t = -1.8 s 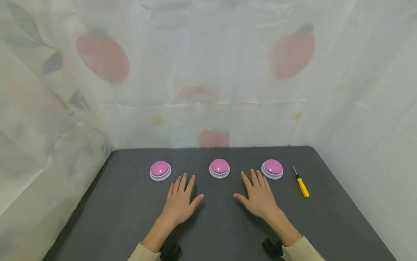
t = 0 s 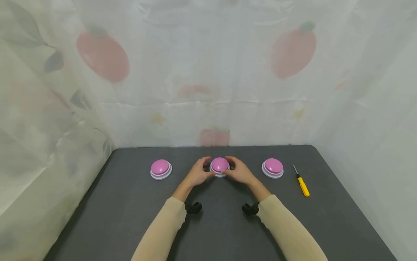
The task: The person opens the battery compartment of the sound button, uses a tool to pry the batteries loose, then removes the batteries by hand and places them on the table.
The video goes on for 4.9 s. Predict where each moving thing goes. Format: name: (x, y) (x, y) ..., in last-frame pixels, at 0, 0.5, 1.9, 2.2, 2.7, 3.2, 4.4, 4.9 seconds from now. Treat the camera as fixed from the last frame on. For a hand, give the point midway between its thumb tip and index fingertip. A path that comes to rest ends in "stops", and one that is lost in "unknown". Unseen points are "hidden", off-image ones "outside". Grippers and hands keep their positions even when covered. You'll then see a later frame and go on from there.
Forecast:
pink and white sound button: (220, 167) (220, 167) (220, 171) (219, 176) (219, 187) (220, 194) (220, 190) (220, 190)
left hand: (209, 166) (212, 167) (211, 171) (210, 175) (209, 189) (211, 198) (207, 190) (209, 190)
right hand: (219, 165) (219, 166) (219, 171) (218, 175) (219, 185) (221, 192) (219, 190) (222, 188)

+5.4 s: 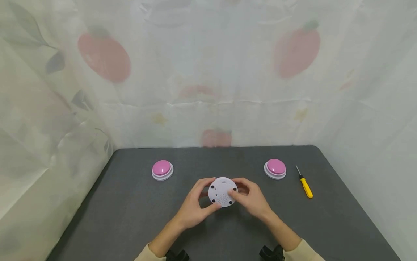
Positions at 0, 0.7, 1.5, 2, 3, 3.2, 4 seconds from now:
pink and white sound button: (223, 192) (222, 193) (221, 193) (221, 194) (220, 196) (219, 196) (218, 202)
left hand: (214, 193) (219, 194) (218, 193) (218, 194) (217, 196) (217, 197) (215, 203)

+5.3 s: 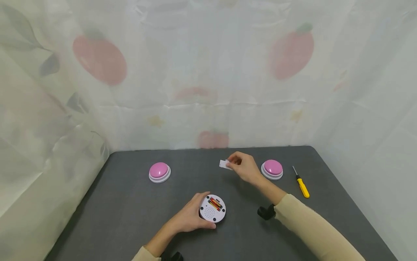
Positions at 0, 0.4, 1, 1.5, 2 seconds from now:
right hand: (223, 164) (225, 158) (228, 158) stops

